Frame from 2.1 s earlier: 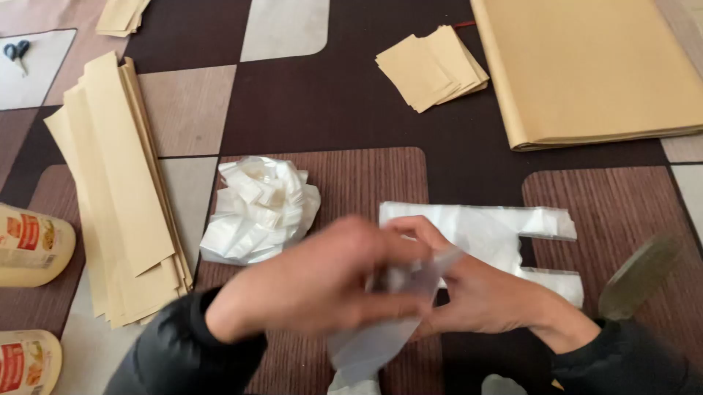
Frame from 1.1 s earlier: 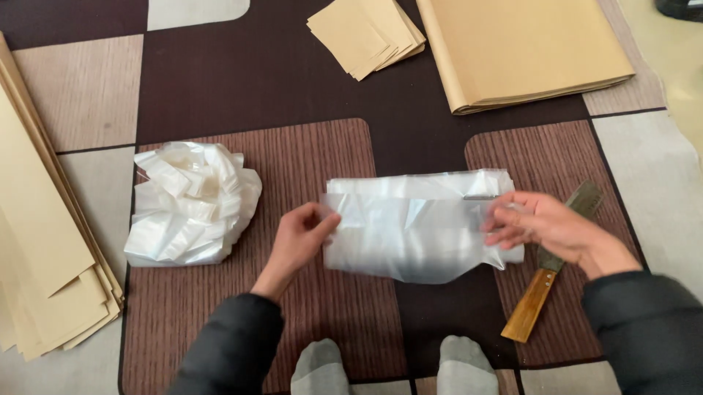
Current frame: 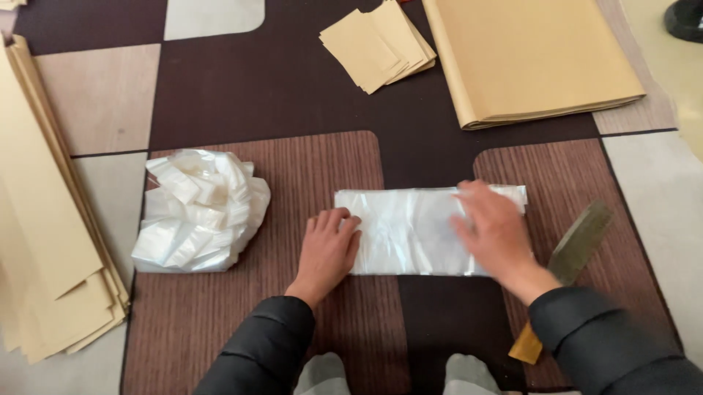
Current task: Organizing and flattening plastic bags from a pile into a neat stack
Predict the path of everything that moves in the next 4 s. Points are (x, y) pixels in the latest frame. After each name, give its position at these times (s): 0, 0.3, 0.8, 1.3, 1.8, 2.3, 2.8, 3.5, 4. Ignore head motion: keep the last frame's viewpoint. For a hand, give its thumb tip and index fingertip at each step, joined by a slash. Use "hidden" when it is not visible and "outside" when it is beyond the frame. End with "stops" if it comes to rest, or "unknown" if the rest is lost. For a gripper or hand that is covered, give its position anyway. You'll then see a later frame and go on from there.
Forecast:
translucent white plastic bag: (415, 232) (408, 231) (385, 237) (385, 237) (385, 237) (385, 237) (385, 237) (385, 237) hidden
translucent white plastic bag: hidden hidden hidden hidden (139, 239) (295, 289) (388, 272) (391, 246) (389, 224)
translucent white plastic bag: hidden hidden hidden hidden hidden hidden (230, 219) (195, 224) (195, 224)
left hand: (356, 235)/(357, 224) (355, 237)/(356, 226) (315, 240)/(315, 224) (157, 234)/(117, 232) (76, 219)/(83, 218) (309, 239)/(314, 244) (172, 196)/(176, 192) (313, 223)/(326, 196) (306, 202)/(309, 204)
right hand: (453, 218)/(455, 198) (433, 242)/(433, 216) (405, 263)/(407, 223) (427, 228)/(425, 213) (422, 232)/(417, 226) (351, 298)/(350, 187) (382, 254)/(387, 260) (417, 243)/(400, 215) (459, 221)/(440, 197)

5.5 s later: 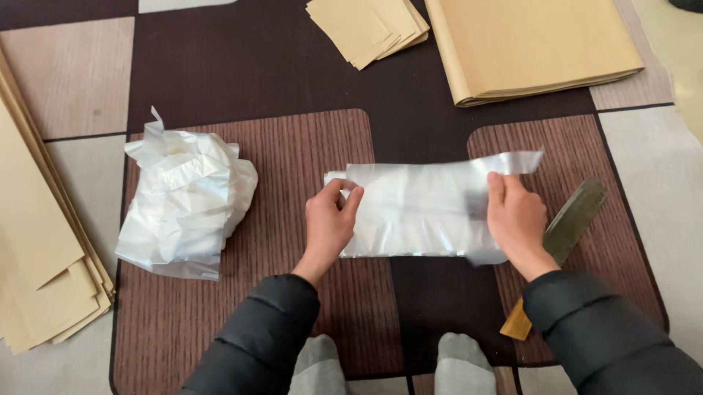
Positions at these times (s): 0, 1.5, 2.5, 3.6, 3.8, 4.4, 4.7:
translucent white plastic bag: (423, 208) (415, 212) (407, 210) stops
translucent white plastic bag: (178, 208) (178, 208) (178, 208) (178, 208) (178, 208) (334, 234) (401, 246)
left hand: (358, 191)/(356, 191) (359, 224)/(358, 209) (330, 224)/(312, 200) (318, 223)/(319, 210) (262, 228)/(255, 215) (352, 280)/(361, 260) (375, 288)/(364, 244)
right hand: (487, 175)/(495, 190) (525, 239)/(534, 234) (478, 212)/(474, 195) (439, 223)/(453, 183) (428, 226)/(435, 192) (431, 180)/(364, 205) (404, 218)/(387, 207)

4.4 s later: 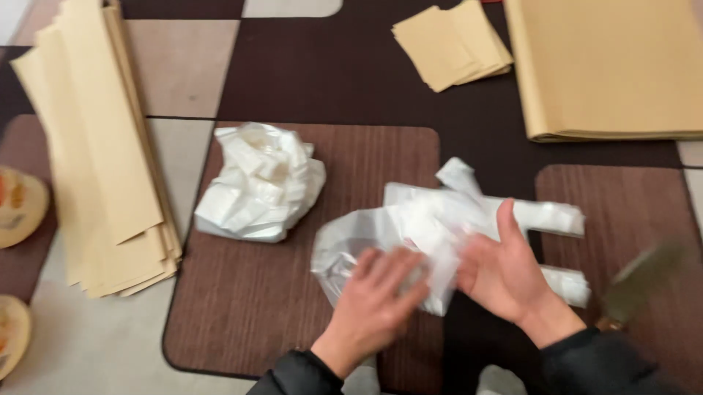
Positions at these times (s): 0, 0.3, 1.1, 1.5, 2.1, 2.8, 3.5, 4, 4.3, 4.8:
translucent white plastic bag: (401, 241) (465, 265) (432, 257) (456, 221) (472, 232) (472, 230) (478, 234) (477, 232) (475, 231) (469, 224)
left hand: (410, 289)/(422, 272) (436, 300)/(432, 256) (391, 223)/(388, 225) (373, 202)/(363, 222) (398, 208)/(394, 211) (402, 218)/(393, 199) (413, 241)/(411, 225) (400, 238)/(408, 222) (380, 235)/(387, 227) (358, 227)/(358, 205)
right hand: (504, 206)/(428, 220) (468, 239)/(450, 225) (487, 224)/(465, 234) (526, 195)/(506, 212) (528, 213)/(541, 236) (520, 233)/(542, 227) (574, 287)/(579, 283) (528, 271)/(538, 259) (484, 278)/(493, 261) (485, 277)/(493, 258)

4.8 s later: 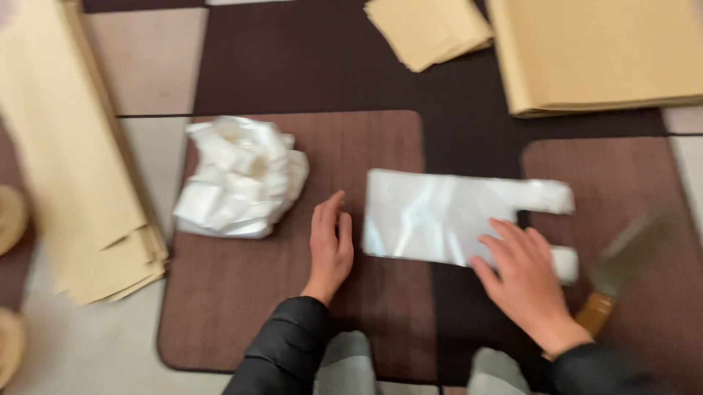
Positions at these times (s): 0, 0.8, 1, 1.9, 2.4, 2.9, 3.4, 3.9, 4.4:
translucent white plastic bag: hidden (223, 202) (222, 196) (399, 264) (443, 248) (441, 257) (448, 248) (450, 222) (448, 220)
left hand: (343, 216)/(343, 194) (198, 204)/(188, 206) (182, 193)/(184, 194) (396, 277)/(381, 211) (325, 226)/(319, 202) (386, 230)/(374, 241) (392, 240)/(383, 237) (391, 204)/(383, 203) (385, 199)/(373, 195)
right hand: (475, 260)/(482, 241) (449, 262)/(447, 240) (448, 261)/(445, 239) (411, 260)/(416, 266) (457, 240)/(450, 232) (502, 245)/(499, 247) (532, 277)/(526, 269) (514, 206)/(515, 205) (546, 206)/(560, 207)

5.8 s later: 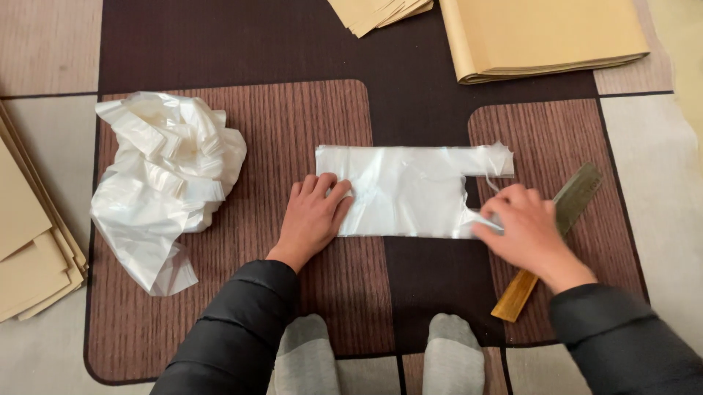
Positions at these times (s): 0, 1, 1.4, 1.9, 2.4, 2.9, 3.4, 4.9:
translucent white plastic bag: (398, 192) (399, 189) (398, 191) (397, 191) (383, 186) stops
translucent white plastic bag: (138, 233) (138, 233) (138, 233) (138, 233) (138, 233) (143, 244) (175, 252) (387, 220)
left hand: (350, 199)/(345, 189) (349, 198)/(346, 187) (349, 200)/(347, 188) (347, 197)/(345, 188) (298, 183)/(308, 178) (151, 247)/(124, 234) (158, 260)/(156, 242) (315, 232)/(315, 235)
right hand: (472, 227)/(483, 221) (473, 193)/(486, 193) (476, 233)/(491, 219) (456, 227)/(456, 213) (462, 226)/(470, 211) (429, 219)/(429, 204) (388, 206)/(364, 212) (463, 189)/(463, 150)

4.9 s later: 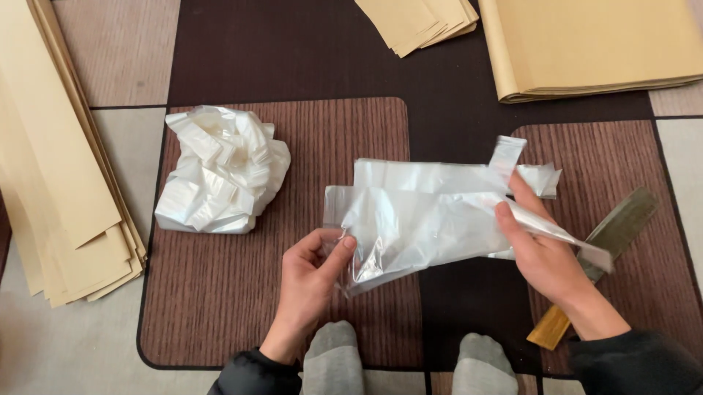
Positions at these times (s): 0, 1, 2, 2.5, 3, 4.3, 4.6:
translucent white plastic bag: (423, 233) (434, 205) (438, 191) (435, 194) (424, 201) stops
translucent white plastic bag: hidden hidden hidden hidden hidden (202, 173) (344, 270)
left hand: (352, 240)/(351, 243) (375, 193)/(371, 191) (374, 196)/(374, 188) (372, 198)/(372, 187) (327, 210)/(321, 192) (142, 142)/(153, 122) (363, 229)/(381, 208)
right hand: (501, 206)/(503, 168) (500, 189)/(500, 205) (498, 192)/(498, 179) (491, 196)/(498, 177) (473, 217)/(481, 193) (439, 217)/(441, 182) (375, 259)/(370, 202)

